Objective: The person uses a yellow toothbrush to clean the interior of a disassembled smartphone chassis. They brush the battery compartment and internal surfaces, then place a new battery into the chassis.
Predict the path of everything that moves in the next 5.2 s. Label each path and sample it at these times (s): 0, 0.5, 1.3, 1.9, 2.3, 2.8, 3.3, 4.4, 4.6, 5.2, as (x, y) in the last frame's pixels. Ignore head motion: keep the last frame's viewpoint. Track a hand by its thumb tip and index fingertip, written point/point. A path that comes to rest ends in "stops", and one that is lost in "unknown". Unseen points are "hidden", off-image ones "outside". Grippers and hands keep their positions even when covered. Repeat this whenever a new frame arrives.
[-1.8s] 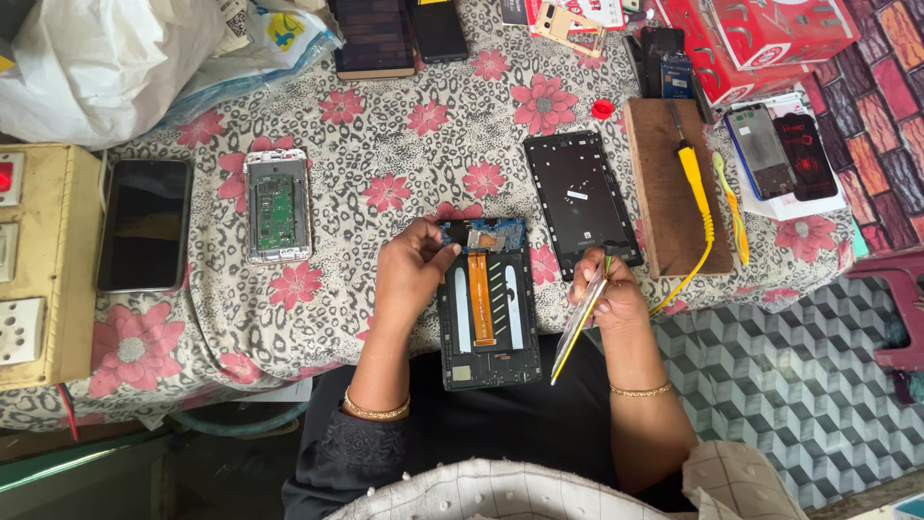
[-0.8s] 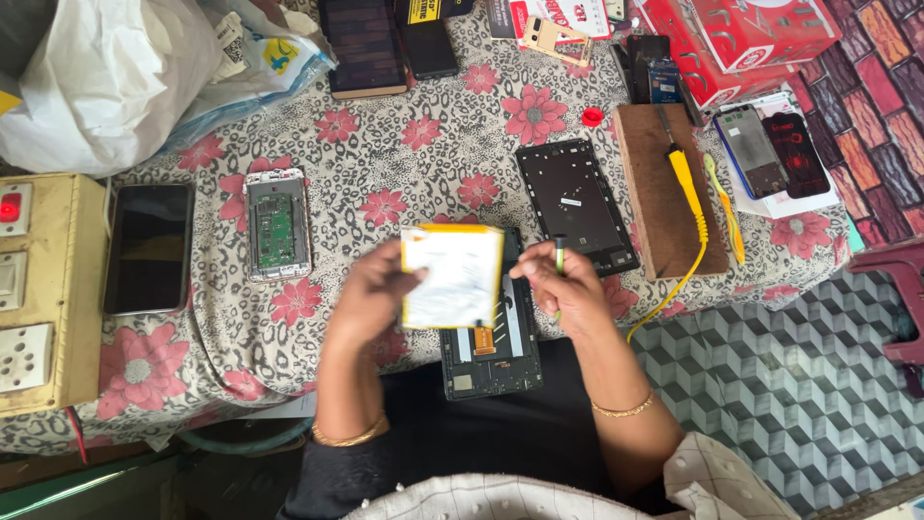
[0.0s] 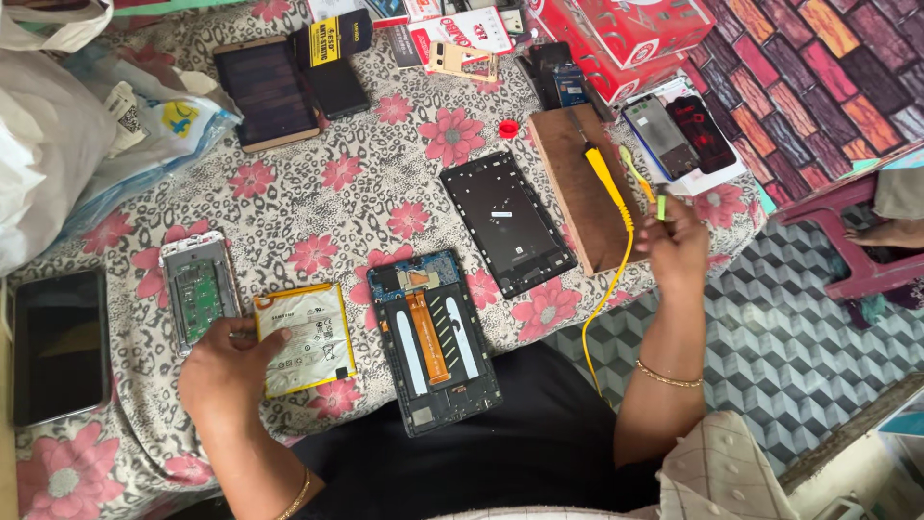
green and black screwdriver: (661, 214) (534, 198) (537, 213) stops
yellow toothbrush: (645, 185) (645, 185) (645, 185) (647, 189) (573, 183) (444, 288) (450, 289) (474, 353) (473, 369) (482, 390)
left hand: (286, 336)/(249, 329) (282, 335)/(246, 331) (282, 340)/(246, 331) (299, 346)/(251, 316) (364, 327)/(335, 282) (384, 331)/(366, 269) (381, 330)/(381, 277) (381, 324)/(380, 276) (375, 321)/(376, 277) (388, 327)/(377, 294)
right hand: (653, 223)/(653, 198) (535, 210)/(534, 182) (646, 182)/(650, 169) (660, 215)/(665, 206) (587, 217)/(589, 193) (474, 300)/(456, 281) (480, 303)/(458, 286) (500, 344)/(481, 333) (505, 358)/(484, 346) (512, 384)/(494, 370)

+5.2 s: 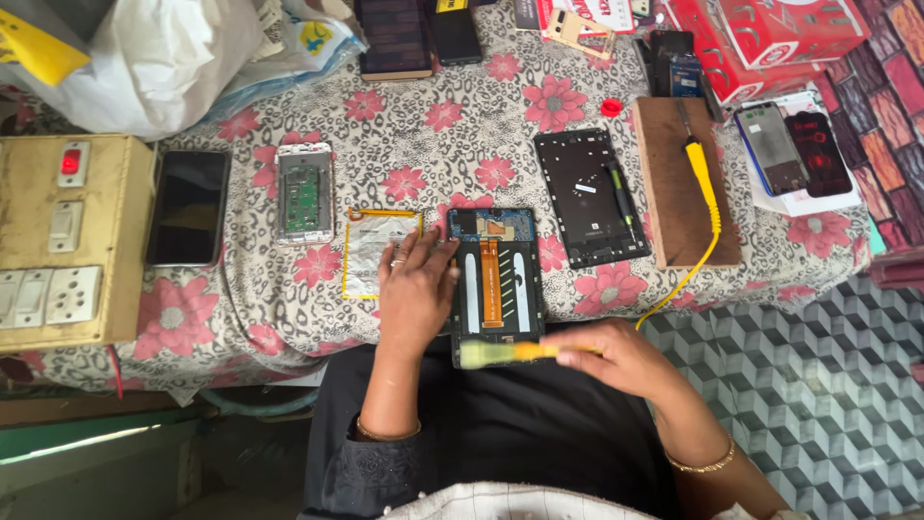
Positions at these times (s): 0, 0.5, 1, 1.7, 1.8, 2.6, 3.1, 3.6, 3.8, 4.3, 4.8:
yellow toothbrush: (530, 351) (524, 340) (538, 336) (536, 331) (556, 328) (594, 312) (589, 361) (549, 350) (544, 325) (523, 346) (514, 343)
right hand: (559, 354)/(544, 338) (557, 351)/(544, 334) (572, 338)/(560, 326) (576, 330)/(565, 320) (588, 329)/(576, 321) (627, 314)/(615, 307) (618, 342)/(603, 333) (581, 344)/(569, 336) (576, 333)/(563, 326) (556, 344)/(544, 334) (547, 341)/(538, 334)

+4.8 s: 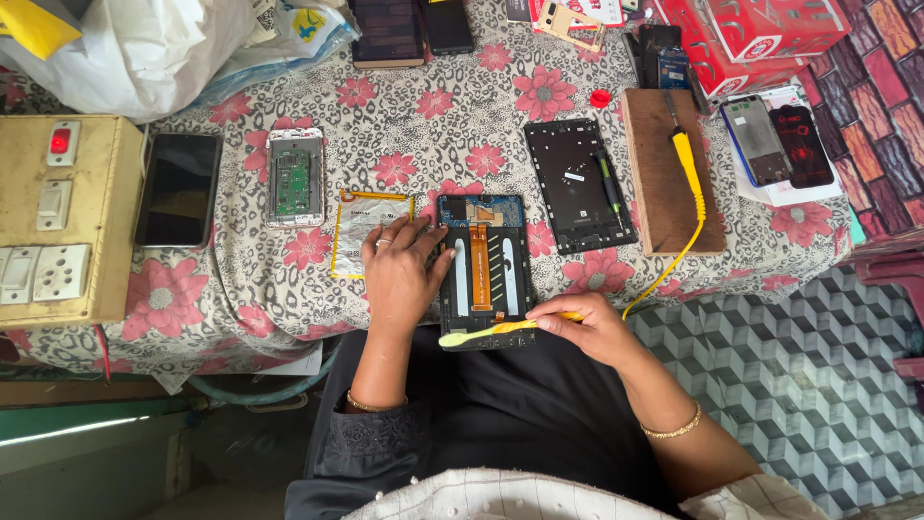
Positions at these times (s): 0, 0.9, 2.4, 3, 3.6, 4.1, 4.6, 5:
yellow toothbrush: (507, 328) (517, 304) (566, 275) (577, 313) (573, 339) (559, 256) (535, 267) (532, 243)
right hand: (539, 325)/(530, 319) (548, 311)/(538, 305) (598, 283)/(586, 280) (609, 300)/(598, 302) (605, 316)/(595, 318) (596, 260)/(585, 253) (573, 273)/(563, 265) (565, 257)/(555, 247)

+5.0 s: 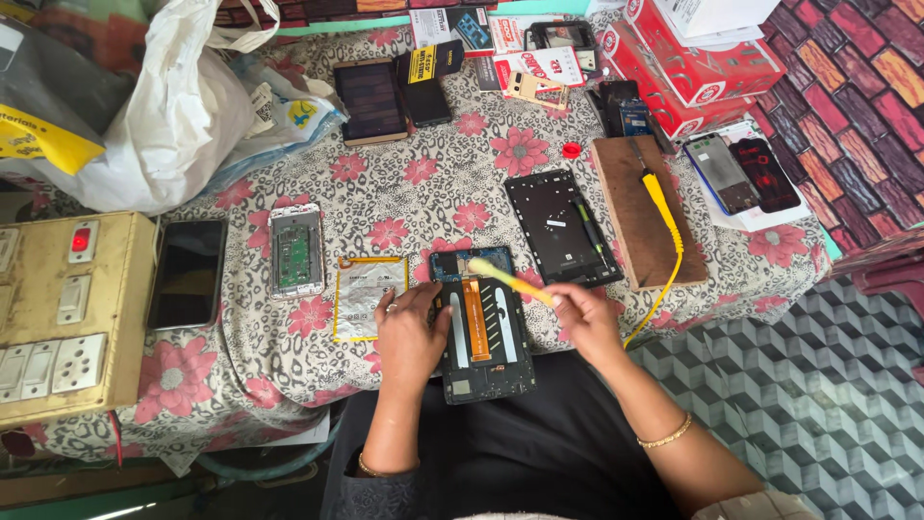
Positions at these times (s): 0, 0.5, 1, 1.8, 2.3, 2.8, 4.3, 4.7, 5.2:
yellow toothbrush: (524, 287) (520, 287) (521, 319) (512, 290) (535, 272) (542, 283) (493, 264) (493, 269) (527, 235)
left hand: (450, 310)/(437, 284) (470, 331)/(439, 280) (474, 362)/(436, 274) (461, 369)/(460, 292) (485, 354)/(473, 307) (482, 353)/(474, 308) (483, 355)/(473, 315) (483, 355)/(474, 311) (477, 338)/(466, 301)
right hand: (557, 298)/(546, 289) (551, 301)/(540, 292) (559, 316)/(546, 312) (548, 304)/(537, 293) (560, 295)/(550, 283) (584, 294)/(572, 287) (524, 277)/(512, 269) (524, 277)/(514, 268) (556, 262)/(547, 248)

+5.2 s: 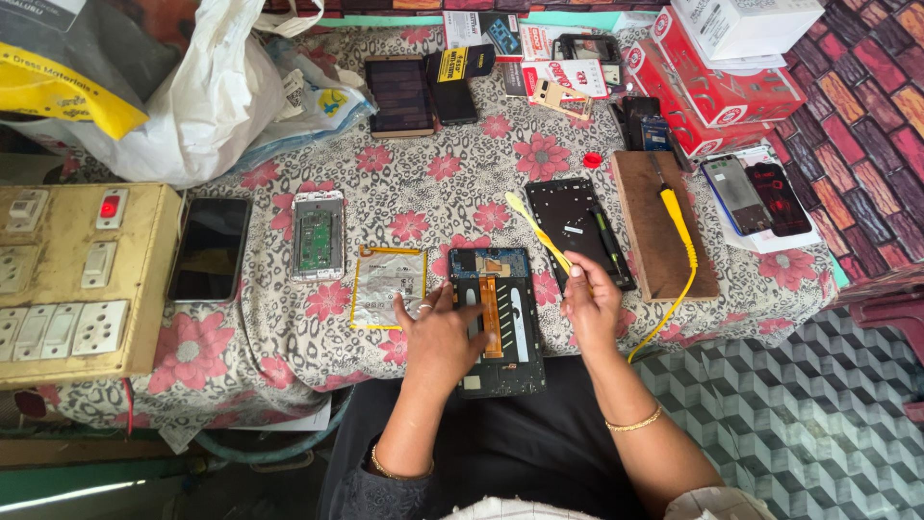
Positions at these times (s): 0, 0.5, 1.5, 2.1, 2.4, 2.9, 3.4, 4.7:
yellow toothbrush: (546, 241) (532, 244) (528, 247) (530, 247) (529, 246) (528, 247) (539, 245) (526, 246)
blue circuit board: (491, 264) (491, 264) (491, 264) (491, 264) (491, 264) (495, 262) (499, 259) (495, 327)
left hand: (491, 339)/(482, 301) (449, 262)/(456, 237) (456, 268)/(456, 243) (462, 268)/(462, 244) (453, 263)/(456, 243) (460, 259)/(456, 244) (467, 257)/(465, 243) (461, 350)/(458, 317)
right hand: (573, 269)/(565, 256) (557, 279)/(551, 263) (551, 286)/(549, 270) (550, 285)/(550, 270) (550, 285)/(549, 270) (550, 287)/(549, 272) (558, 287)/(564, 272) (547, 278)/(547, 267)

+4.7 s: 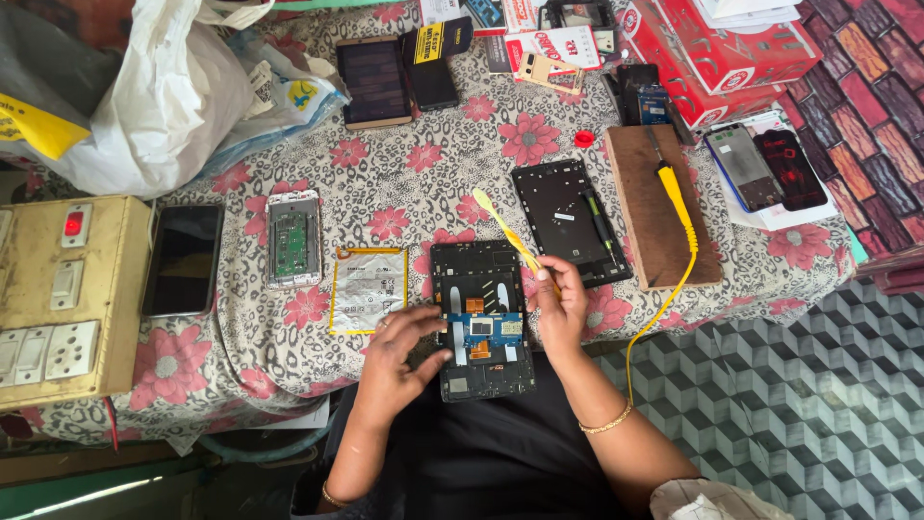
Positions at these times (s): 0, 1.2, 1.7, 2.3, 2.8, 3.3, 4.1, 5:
yellow toothbrush: (515, 240) (519, 263) (549, 256) (541, 257) (544, 230) (557, 222) (529, 221) (488, 251)
blue circuit board: (484, 328) (490, 323) (486, 304) stops
left hand: (447, 357)/(441, 323) (485, 402)/(470, 334) (490, 379)/(480, 330) (493, 374)/(480, 331) stops
right hand: (538, 273)/(538, 261) (546, 279)/(544, 263) (575, 261)/(574, 251) (585, 258)/(580, 251) (580, 246)/(578, 236) (580, 239)/(579, 224) (574, 243)/(563, 224) (526, 272)/(514, 251)

